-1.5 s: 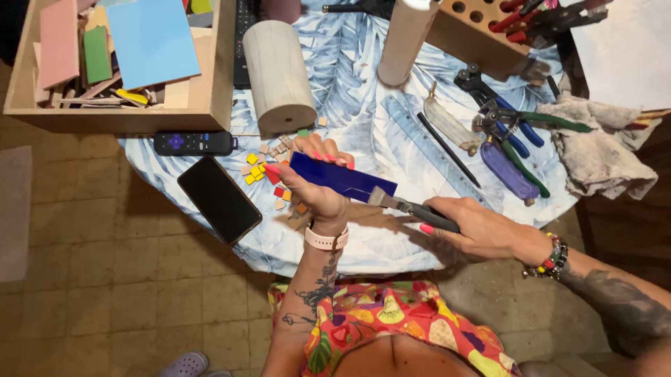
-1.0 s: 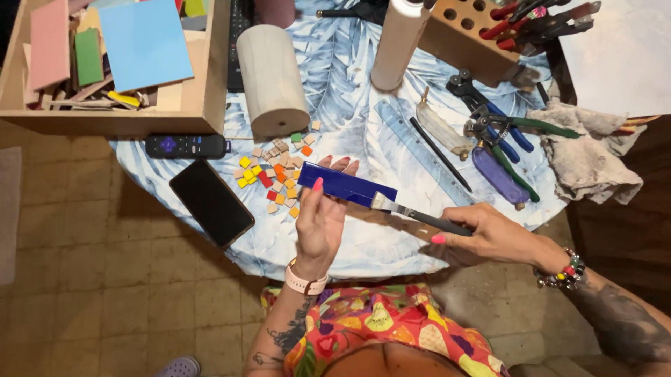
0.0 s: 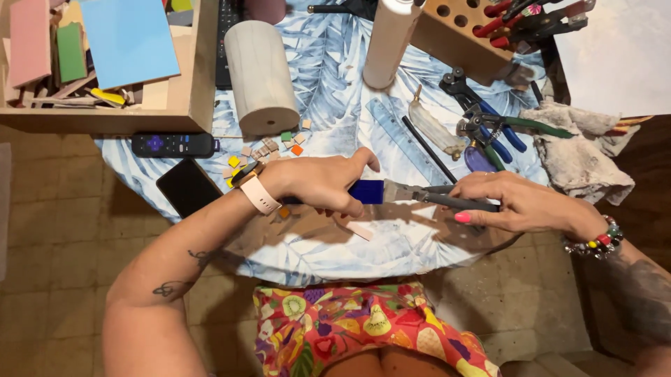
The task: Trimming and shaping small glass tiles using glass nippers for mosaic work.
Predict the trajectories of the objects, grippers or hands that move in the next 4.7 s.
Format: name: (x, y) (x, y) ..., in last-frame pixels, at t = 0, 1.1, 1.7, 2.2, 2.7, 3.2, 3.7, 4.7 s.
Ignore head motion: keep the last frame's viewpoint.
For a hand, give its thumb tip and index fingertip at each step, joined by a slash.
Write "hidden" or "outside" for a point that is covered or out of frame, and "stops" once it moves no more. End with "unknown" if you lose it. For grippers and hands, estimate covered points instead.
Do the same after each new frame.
black-handled pliers: (432, 196) (423, 201) (422, 200) (428, 195) (410, 196) stops
large dark blue tile piece: (366, 192) (372, 198) (371, 197) (346, 166) (331, 171) stops
left hand: (361, 216)/(372, 174) (360, 226)/(381, 181) (362, 227)/(382, 180) (262, 201)/(260, 161) (293, 165)/(340, 154) (296, 167)/(339, 159) (297, 169)/(339, 160) (302, 167)/(341, 159)
right hand: (461, 219)/(450, 216) (450, 223)/(445, 218) (451, 221)/(448, 217) (443, 216)/(446, 224) (425, 215)/(430, 219) (424, 217)/(434, 221) (424, 218)/(434, 222) (426, 221)/(434, 215)

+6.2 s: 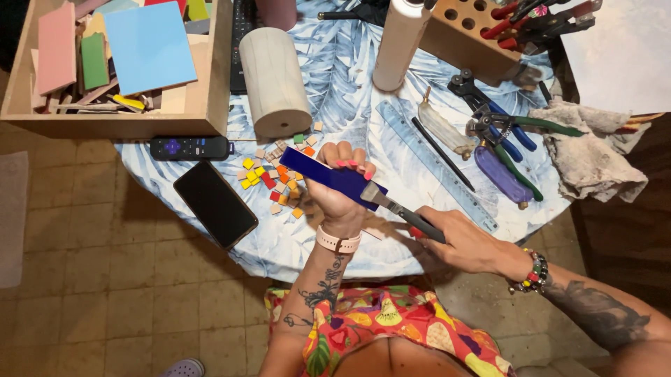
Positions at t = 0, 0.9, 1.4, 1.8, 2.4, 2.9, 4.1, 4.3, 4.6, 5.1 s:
black-handled pliers: (405, 214) (403, 213) (403, 214) (403, 214) (403, 214) (402, 214) (427, 199) (422, 199) (422, 202) (422, 206)
large dark blue tile piece: (333, 178) (333, 178) (333, 179) (333, 179) (332, 179) (332, 179) (355, 164) (350, 167) (349, 172) (350, 177)
right hand: (422, 238)/(414, 229) (421, 236)/(415, 232) (422, 237)/(415, 233) (420, 237)/(413, 233) (422, 238)/(414, 235) (422, 237)/(415, 235) (444, 227)/(431, 211) (440, 227)/(431, 212) (440, 231)/(434, 217) (441, 230)/(435, 220)

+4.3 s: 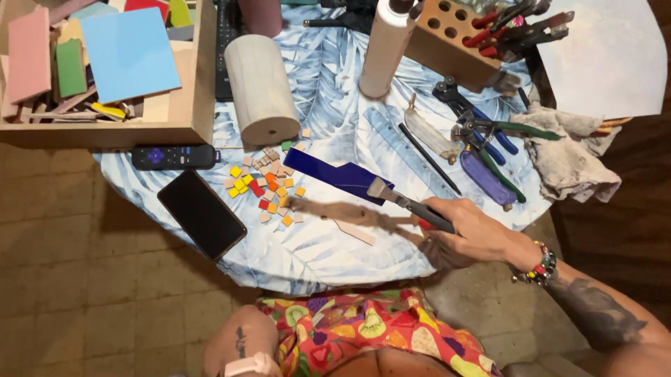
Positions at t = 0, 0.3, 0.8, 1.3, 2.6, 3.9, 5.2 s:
black-handled pliers: (411, 205) (411, 208) (411, 212) (406, 213) (429, 212) (415, 214) (408, 217)
large dark blue tile piece: (339, 175) (338, 179) (339, 185) (329, 194) (331, 192) (319, 192) (295, 170)
right hand: (429, 233)/(420, 218) (429, 236)/(423, 222) (430, 236)/(424, 226) (426, 238)/(420, 207) (447, 236)/(459, 243) (438, 239)/(449, 249) (428, 245)/(436, 257)

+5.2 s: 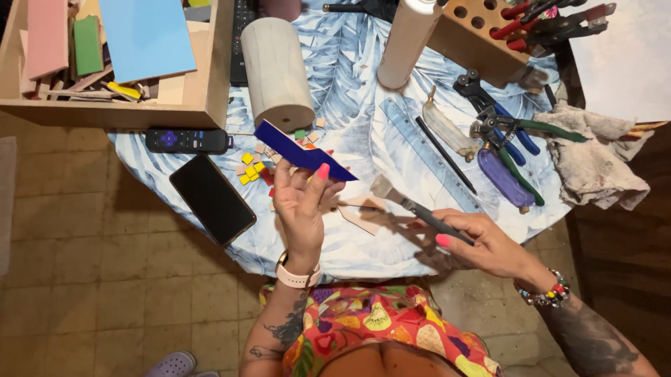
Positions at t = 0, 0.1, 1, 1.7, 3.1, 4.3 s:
black-handled pliers: (417, 209) (410, 210) (398, 205) (397, 206) (403, 208) (423, 236)
large dark blue tile piece: (304, 155) (310, 157) (323, 172) (322, 173) (332, 183) (330, 173)
left hand: (320, 170)/(301, 152) (318, 167)/(309, 153) (326, 172)/(319, 162) (327, 174)/(320, 165) (353, 182)/(352, 181) (349, 174)/(349, 171)
right hand: (436, 239)/(443, 252) (428, 241)/(434, 252) (414, 231)/(423, 242) (413, 231)/(421, 242) (435, 242)/(431, 228) (439, 261)/(422, 236)

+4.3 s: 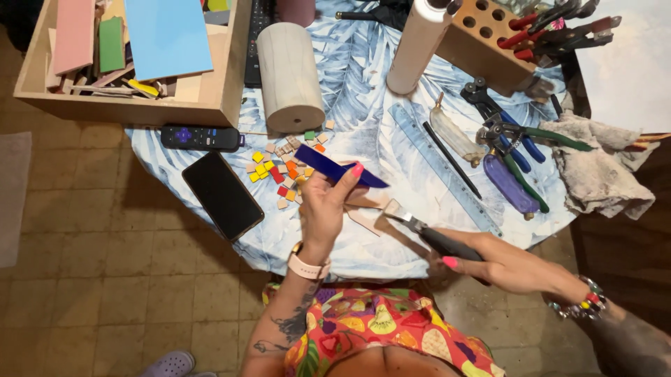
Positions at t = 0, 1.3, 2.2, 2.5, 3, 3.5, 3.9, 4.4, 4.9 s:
black-handled pliers: (428, 234) (425, 196) (448, 188) (480, 161) (472, 169) stops
large dark blue tile piece: (338, 170) (345, 154) (184, 51) stops
narrow blue tile strip with beige back: (364, 222) (364, 222) (364, 222) (364, 222) (369, 224) (351, 197) (355, 190) (362, 190) (362, 190)
triangular blue tile shard with beige back: (368, 202) (368, 202) (368, 202) (368, 202) (377, 203) (382, 184) (383, 186) (387, 184) (391, 185)
left hand: (357, 170)/(357, 169) (350, 157)/(352, 158) (179, 39)/(165, 29) (323, 179)/(329, 153) (368, 230)/(368, 219) (343, 196)/(352, 187) (351, 186)/(352, 179) (358, 196)/(359, 178) (347, 190)/(359, 175)
right hand: (443, 259)/(427, 235) (430, 222)/(422, 216) (448, 220)/(438, 224) (475, 195)/(504, 161) (394, 210)/(394, 193) (395, 190)/(386, 184) (398, 194)/(388, 188) (405, 198)/(394, 188) (409, 199)/(396, 188)

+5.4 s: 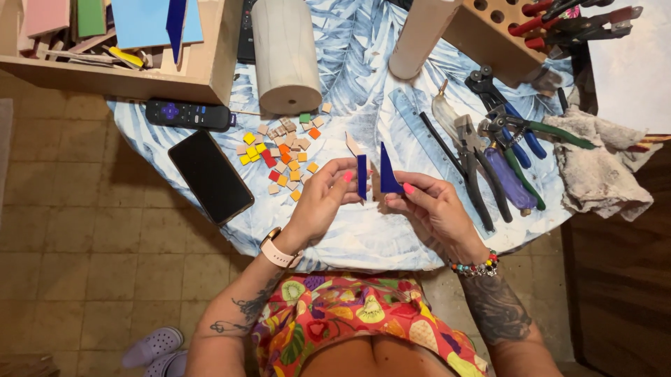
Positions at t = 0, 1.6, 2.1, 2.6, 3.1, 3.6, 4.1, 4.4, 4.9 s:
black-handled pliers: (475, 162) (475, 162) (475, 162) (475, 162) (475, 162) (475, 162) (481, 151) (474, 150) (535, 134)
narrow blue tile strip with beige back: (362, 177) (371, 168) (377, 163) (371, 167) (366, 176) (364, 198) (373, 198) (374, 197) (363, 194)
triangular blue tile shard with beige back: (388, 173) (194, 51) stops
left hand: (345, 177)/(359, 160) (230, 92)/(230, 108) unknown
right hand: (406, 191)/(394, 178) (384, 180)/(380, 177) (392, 180)/(384, 169) (393, 182)/(384, 168) (390, 178)/(380, 176) (379, 199)/(368, 192) (473, 168)/(505, 156) (467, 165)/(495, 162) (527, 148)/(553, 146)

